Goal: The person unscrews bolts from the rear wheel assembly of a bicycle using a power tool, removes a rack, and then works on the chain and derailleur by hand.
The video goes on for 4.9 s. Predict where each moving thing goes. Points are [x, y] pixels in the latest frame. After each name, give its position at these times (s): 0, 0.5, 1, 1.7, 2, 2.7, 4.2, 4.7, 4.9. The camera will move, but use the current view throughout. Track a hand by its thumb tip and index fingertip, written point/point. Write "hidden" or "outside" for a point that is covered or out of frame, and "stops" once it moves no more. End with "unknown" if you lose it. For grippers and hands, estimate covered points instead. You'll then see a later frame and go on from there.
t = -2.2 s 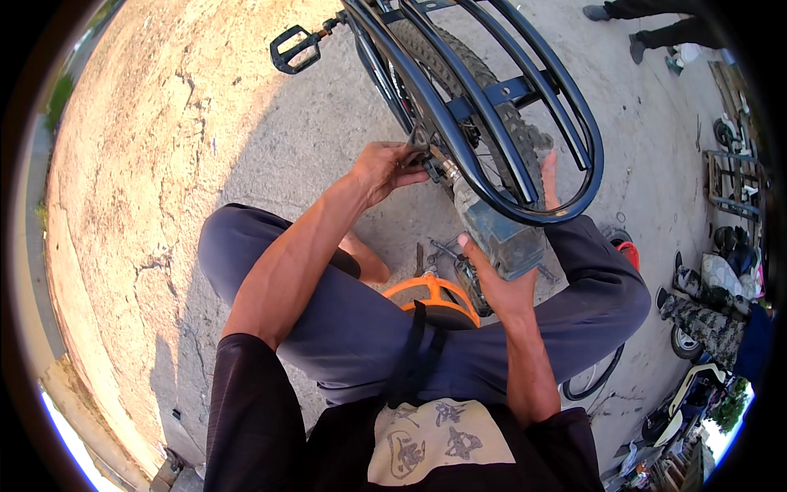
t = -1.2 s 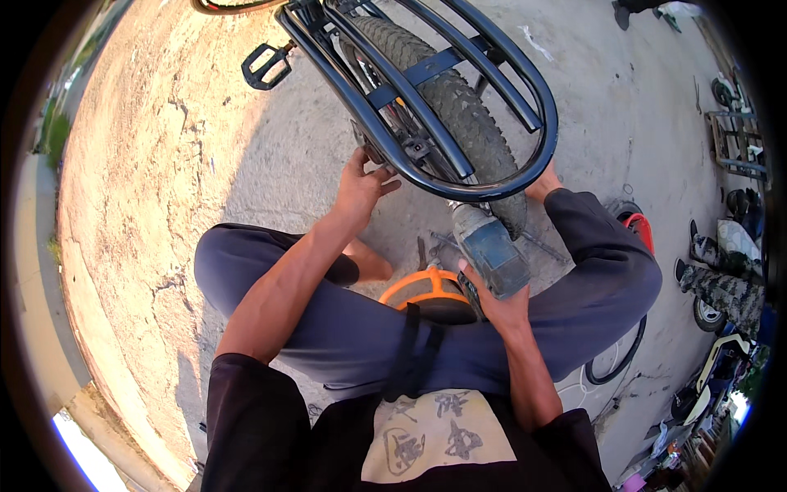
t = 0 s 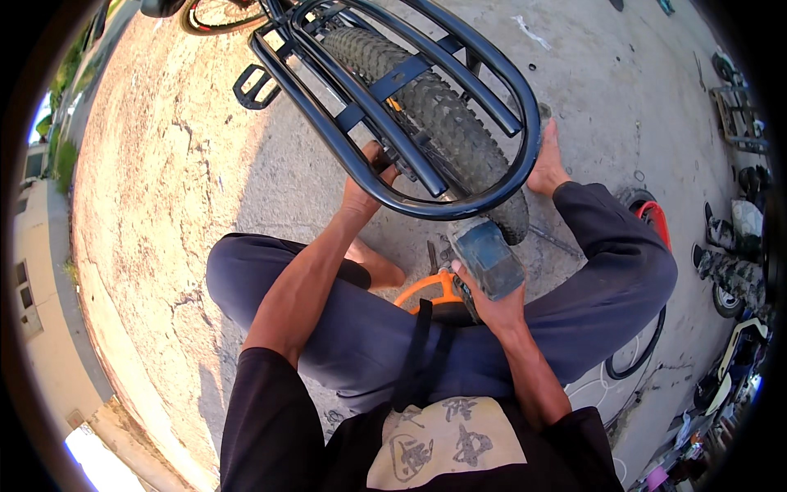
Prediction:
black bicycle with rear rack: [366, 64] [368, 64] [366, 57] [381, 60] [378, 60] [328, 36] [325, 72] stops
blue-grey cordless impact driver: [486, 256] [485, 256] [482, 244] [491, 253] [460, 268] [437, 252] stops
left hand: [403, 165]/[393, 159] [403, 166]/[393, 159] [397, 162]/[388, 156] [402, 167]/[403, 157] [401, 174]/[399, 161] [349, 153]/[368, 115] [308, 150]/[324, 158] [295, 167]/[307, 170] [293, 165]/[308, 164]
right hand: [459, 265]/[467, 255] [460, 263]/[466, 254] [461, 257]/[470, 242] [469, 270]/[480, 254] [460, 279]/[459, 249] [447, 268]/[443, 238] [525, 163]/[523, 179] [474, 207]/[470, 183] [486, 198]/[490, 173]

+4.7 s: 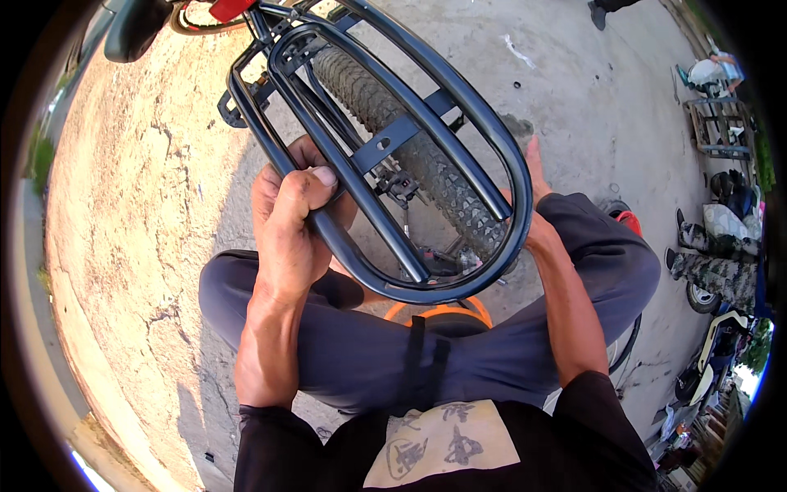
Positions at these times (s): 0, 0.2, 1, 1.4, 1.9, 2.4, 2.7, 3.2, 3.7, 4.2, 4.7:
black bicycle with rear rack: [334, 80] [330, 79] [324, 72] [331, 64] [324, 63] [336, 61] [349, 69] [375, 89] [371, 70] [392, 81] [357, 75]
left hand: [323, 173]/[335, 178] [321, 171]/[336, 171] [303, 146]/[306, 187] [287, 160]/[302, 170] [286, 158]/[291, 174] [289, 160]/[291, 179] [293, 150]/[320, 159] [307, 113]/[322, 164] [324, 105]/[338, 146] [326, 109]/[346, 148] [263, 162]/[331, 148]
right hand: [471, 221]/[464, 197] [476, 211]/[478, 188] [459, 210]/[453, 214] [457, 219]/[459, 221] [455, 218]/[458, 213] [449, 212]/[447, 217] [485, 196]/[463, 200] [477, 246]/[500, 198] [484, 257]/[508, 215] [503, 225]/[518, 183] [472, 108]/[453, 94]

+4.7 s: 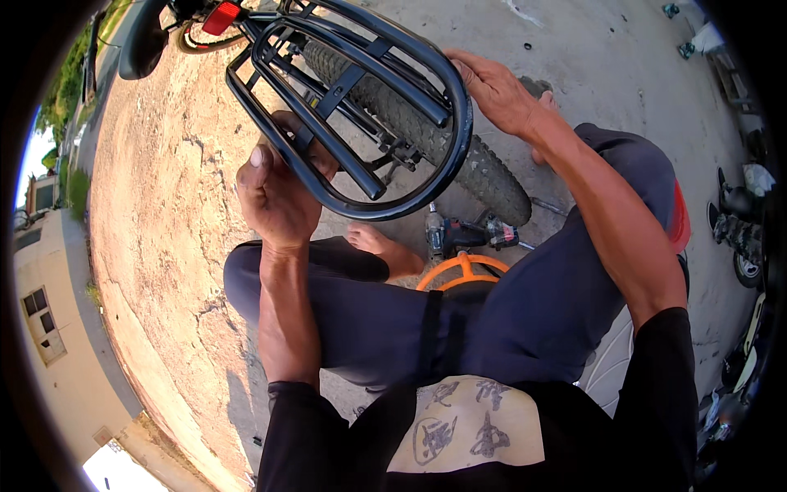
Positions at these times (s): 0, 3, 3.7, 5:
black bicycle with rear rack: [322, 61] outside [329, 14] [370, 24]
left hand: [247, 150]/[305, 128] outside/[198, 15] [286, 64]/[313, 92] [420, 112]/[421, 117]
right hand: [447, 67]/[437, 60] outside outside [477, 32]/[465, 23]

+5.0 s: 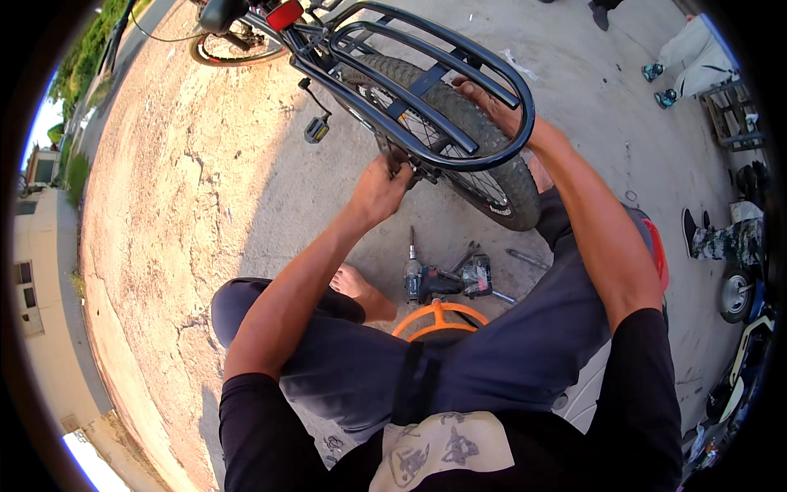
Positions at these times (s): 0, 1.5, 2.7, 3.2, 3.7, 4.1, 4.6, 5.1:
black bicycle with rear rack: [371, 76] [356, 82] [339, 83] [331, 80] [362, 80] [383, 89] [389, 86] [389, 86]
blue-grey cordless impact driver: [438, 282] [428, 287] [484, 281] [492, 263] [487, 238] [501, 239] [502, 234] [506, 221]
left hand: [408, 166]/[409, 170] [413, 197]/[406, 158] [386, 190]/[390, 163] [399, 185]/[401, 162] [422, 177]/[417, 156] [425, 175]/[422, 157] stops
right hand: [469, 91]/[459, 81] [430, 308]/[427, 275] [485, 301]/[499, 281] [486, 283]/[496, 267] [472, 258]/[478, 244] [474, 255]/[481, 236] [487, 248]/[493, 225] [479, 238]/[485, 218]

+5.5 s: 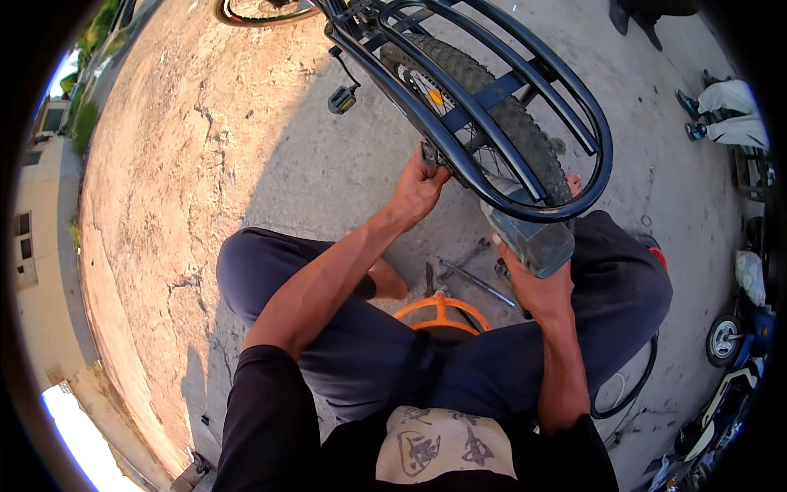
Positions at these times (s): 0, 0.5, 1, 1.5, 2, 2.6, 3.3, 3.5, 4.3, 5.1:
black bicycle with rear rack: [423, 64] [422, 63] [409, 59] [376, 51] [367, 58] [371, 59] [376, 56] [373, 55] [377, 55] [371, 49]
blue-grey cordless impact driver: [529, 231] [530, 236] [540, 268] [509, 265] [499, 261] [508, 264] [513, 282] [513, 276] [511, 269] [515, 255]
left hand: [456, 168]/[453, 142] [455, 165]/[455, 144] [449, 162]/[445, 140] [440, 163]/[432, 137] [431, 165]/[423, 137] [430, 159]/[424, 138] [431, 170]/[429, 144] [433, 168]/[431, 141] [441, 165]/[436, 136] [442, 166]/[429, 136]
right hand: [501, 243]/[510, 222] [502, 248]/[510, 230] [511, 280]/[518, 265] [491, 283]/[498, 270] [490, 279]/[494, 271] [482, 275]/[488, 264] [490, 293]/[500, 282] [488, 290]/[497, 276] [487, 282]/[494, 268] [504, 274]/[516, 250]

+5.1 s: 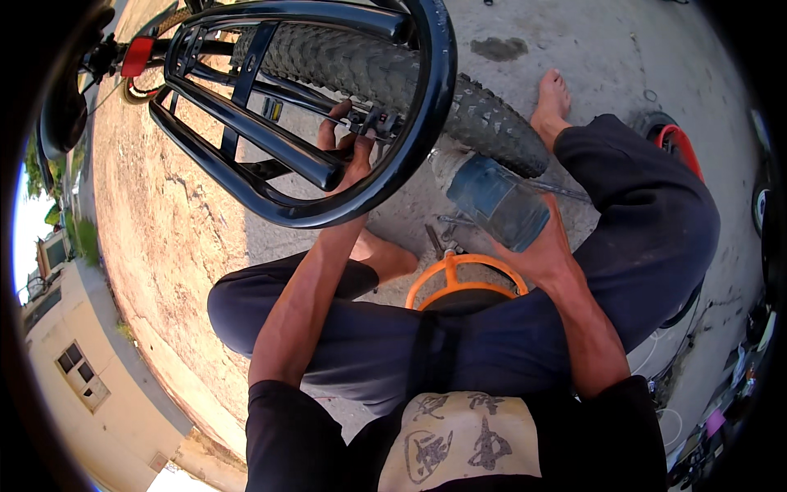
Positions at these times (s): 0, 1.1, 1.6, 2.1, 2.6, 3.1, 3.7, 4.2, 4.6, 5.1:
black bicycle with rear rack: [248, 61] [271, 28] [254, 74] [252, 85] [249, 86] [265, 81] [249, 78] [244, 67] [239, 61] [230, 52]
blue-grey cordless impact driver: [492, 198] [524, 185] [514, 227] [491, 225] [495, 228] [505, 236] [492, 231] [478, 225] [471, 208] [457, 203]
left hand: [375, 132]/[348, 108] [73, 160]/[53, 192] [60, 143]/[64, 160] [56, 160]/[59, 171] [58, 158]/[61, 171] [54, 167]/[61, 175] [60, 148]/[62, 169] [78, 156]/[57, 178] [278, 179]/[277, 163] [326, 129]/[323, 116]
right hand: [487, 226]/[492, 191] [493, 210]/[505, 192] [482, 236]/[500, 186] [469, 237]/[487, 182] [471, 241]/[479, 196] [468, 241]/[479, 224] [460, 244]/[471, 234] [467, 238]/[470, 219] [451, 234]/[460, 224] [447, 228]/[455, 217]

